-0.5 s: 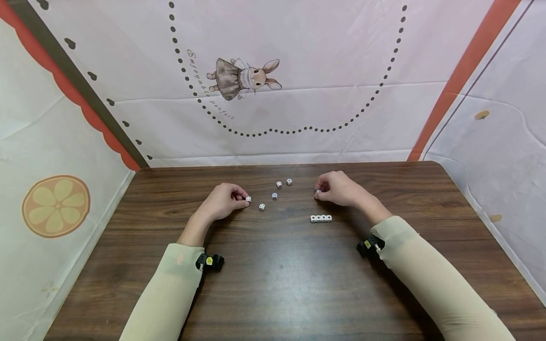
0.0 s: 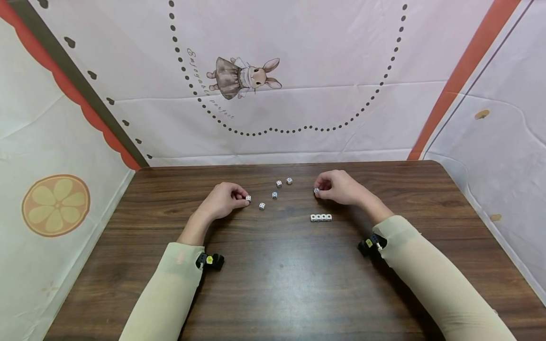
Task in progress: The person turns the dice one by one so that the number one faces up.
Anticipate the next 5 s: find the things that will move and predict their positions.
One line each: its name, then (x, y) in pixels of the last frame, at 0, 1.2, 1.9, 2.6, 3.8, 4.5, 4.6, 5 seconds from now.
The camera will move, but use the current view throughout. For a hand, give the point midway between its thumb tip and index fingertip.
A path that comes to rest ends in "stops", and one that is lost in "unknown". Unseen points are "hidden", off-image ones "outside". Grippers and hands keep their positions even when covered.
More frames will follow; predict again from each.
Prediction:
small white die: (317, 191) (318, 194) (317, 194) (317, 192) (318, 192) (325, 194) (327, 194) (333, 201)
right hand: (314, 193) (315, 195) (312, 196) (314, 194) (317, 194) (324, 195) (326, 196) (333, 203)

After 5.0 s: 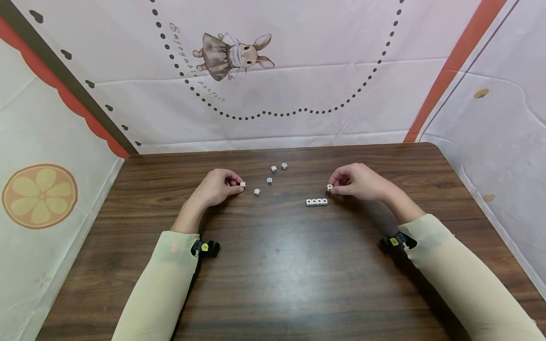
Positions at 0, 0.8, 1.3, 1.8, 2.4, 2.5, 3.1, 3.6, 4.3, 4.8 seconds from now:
small white die: (329, 188) (331, 201) stops
right hand: (329, 190) (330, 204) stops

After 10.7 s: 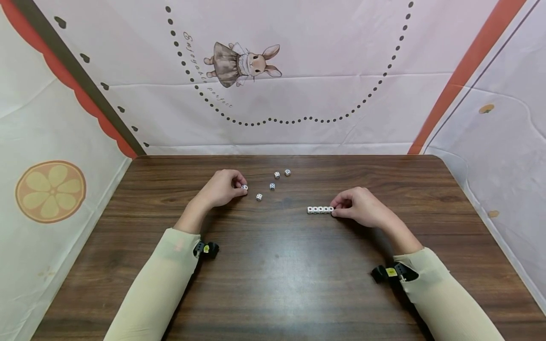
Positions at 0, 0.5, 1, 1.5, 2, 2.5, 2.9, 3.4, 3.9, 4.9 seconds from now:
small white die: (245, 188) (246, 191) (246, 193) (246, 192) (246, 192) (245, 193) (246, 192) (260, 191) (279, 195) (301, 208)
left hand: (242, 190) (242, 193) (242, 195) (241, 195) (241, 195) (241, 195) (241, 195) (255, 195) (275, 198) (297, 211)

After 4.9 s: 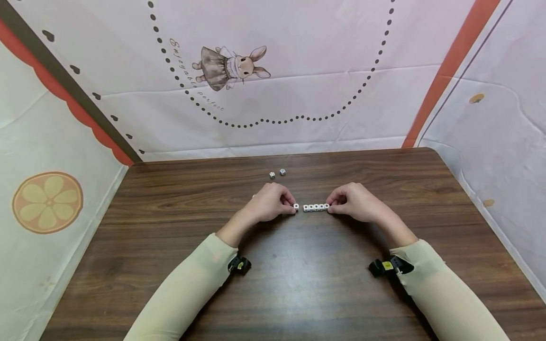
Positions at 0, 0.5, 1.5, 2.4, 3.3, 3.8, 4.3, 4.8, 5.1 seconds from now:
left hand: (292, 210) (295, 211) (294, 206) (250, 191) (255, 199) (253, 199) (246, 198) (242, 199) (242, 200)

